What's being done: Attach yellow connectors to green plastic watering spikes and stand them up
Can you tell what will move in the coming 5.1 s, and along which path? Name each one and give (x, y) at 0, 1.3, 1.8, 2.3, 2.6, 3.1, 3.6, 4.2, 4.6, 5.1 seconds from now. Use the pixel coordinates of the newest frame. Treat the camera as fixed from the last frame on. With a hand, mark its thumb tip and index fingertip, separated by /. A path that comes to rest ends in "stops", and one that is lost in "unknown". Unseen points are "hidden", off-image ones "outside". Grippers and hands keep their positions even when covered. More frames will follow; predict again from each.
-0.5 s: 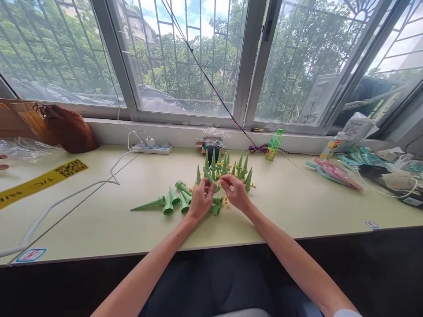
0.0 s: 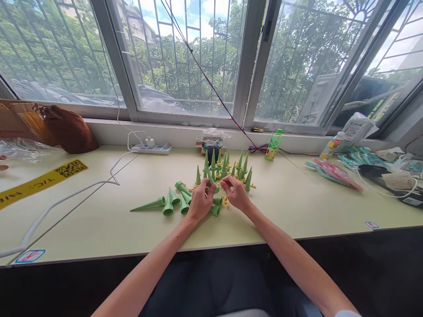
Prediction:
green plastic watering spike: (211, 180) (216, 182) (213, 179) (213, 179) (215, 179) (214, 180) (216, 182) (217, 184) (217, 184) (219, 188)
left hand: (216, 186)/(214, 188) (217, 188)/(217, 186) (217, 186)/(215, 187) (216, 186)/(215, 186) (217, 187)/(216, 185) (216, 186)/(215, 186) (218, 187)/(217, 185) (213, 183)/(216, 198) stops
right hand: (221, 182)/(222, 187) (222, 181)/(231, 193) (220, 184)/(219, 181) (220, 183)/(219, 186) (220, 182)/(223, 191) (221, 182)/(224, 190) stops

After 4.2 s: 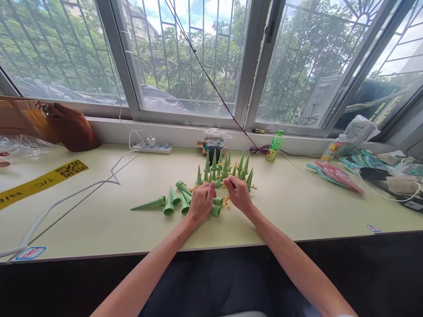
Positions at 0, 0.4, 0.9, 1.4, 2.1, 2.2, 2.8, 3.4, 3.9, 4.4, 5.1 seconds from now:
left hand: (213, 184)/(216, 199) (214, 184)/(219, 197) (218, 186)/(218, 197) (222, 190)/(219, 193) (221, 190)/(221, 186) (221, 190)/(221, 185) (214, 182)/(219, 199) (216, 184)/(217, 199) (221, 190)/(221, 188) (221, 190)/(224, 183) (220, 186)/(218, 197)

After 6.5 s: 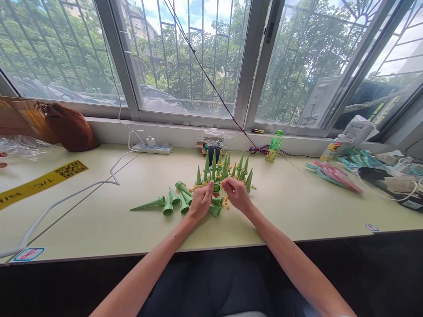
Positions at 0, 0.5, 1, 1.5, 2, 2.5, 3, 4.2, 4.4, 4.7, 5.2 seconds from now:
left hand: (214, 182)/(216, 201) (214, 182)/(214, 202) (221, 189)/(216, 199) (222, 193)/(222, 190) (219, 189)/(221, 183) (216, 185)/(217, 199) (219, 187)/(220, 197) (220, 191)/(221, 185) (220, 188)/(219, 183) (212, 182)/(219, 199) (215, 185)/(212, 202)
right hand: (223, 182)/(224, 189) (223, 183)/(223, 190) (224, 181)/(228, 191) (225, 181)/(232, 191) (225, 180)/(232, 191) (225, 182)/(230, 192) (226, 181)/(234, 191) (226, 180)/(234, 191) (227, 179)/(233, 190) (224, 182)/(228, 192) (223, 183)/(226, 192)

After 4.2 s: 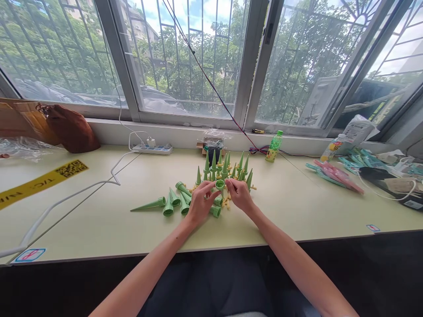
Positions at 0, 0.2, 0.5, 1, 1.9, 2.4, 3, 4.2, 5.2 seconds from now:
left hand: (221, 191)/(221, 185) (220, 188)/(220, 183) (212, 182)/(220, 199) (215, 185)/(212, 202) (221, 194)/(223, 189) (222, 188)/(230, 182) (219, 184)/(221, 177) (226, 191)/(223, 195) (217, 181)/(217, 198)

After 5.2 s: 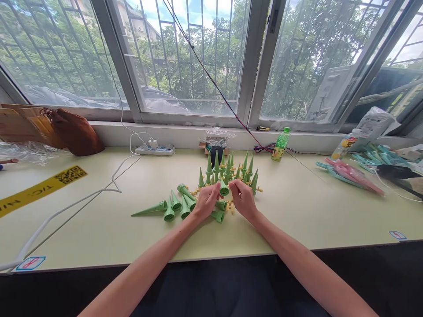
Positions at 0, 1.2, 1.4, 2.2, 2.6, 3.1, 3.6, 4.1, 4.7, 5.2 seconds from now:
left hand: (220, 183)/(220, 201) (229, 194)/(227, 193) (228, 195)/(230, 190) (225, 189)/(224, 181) (226, 192)/(226, 181) (220, 184)/(222, 184) (222, 185)/(224, 201) (226, 189)/(217, 203) (228, 193)/(223, 195) (228, 192)/(225, 192)

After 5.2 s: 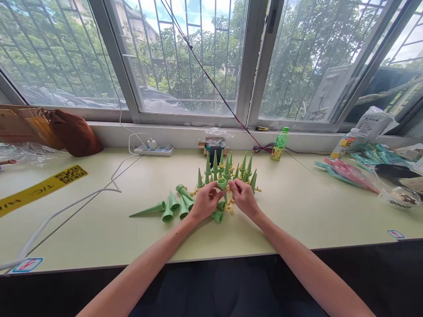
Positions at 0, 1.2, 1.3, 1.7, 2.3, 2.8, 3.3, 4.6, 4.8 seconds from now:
small yellow connector: hidden hidden hidden (232, 198) (231, 186) (231, 180) stops
left hand: (227, 192)/(224, 192) (223, 187)/(220, 182) stops
right hand: (230, 182)/(234, 193) (231, 196)/(234, 199) (231, 194)/(234, 199) (233, 195)/(234, 199) (232, 185)/(230, 189) (233, 179)/(234, 183) (235, 179)/(236, 181) (233, 182)/(232, 182) (234, 181)/(231, 181)

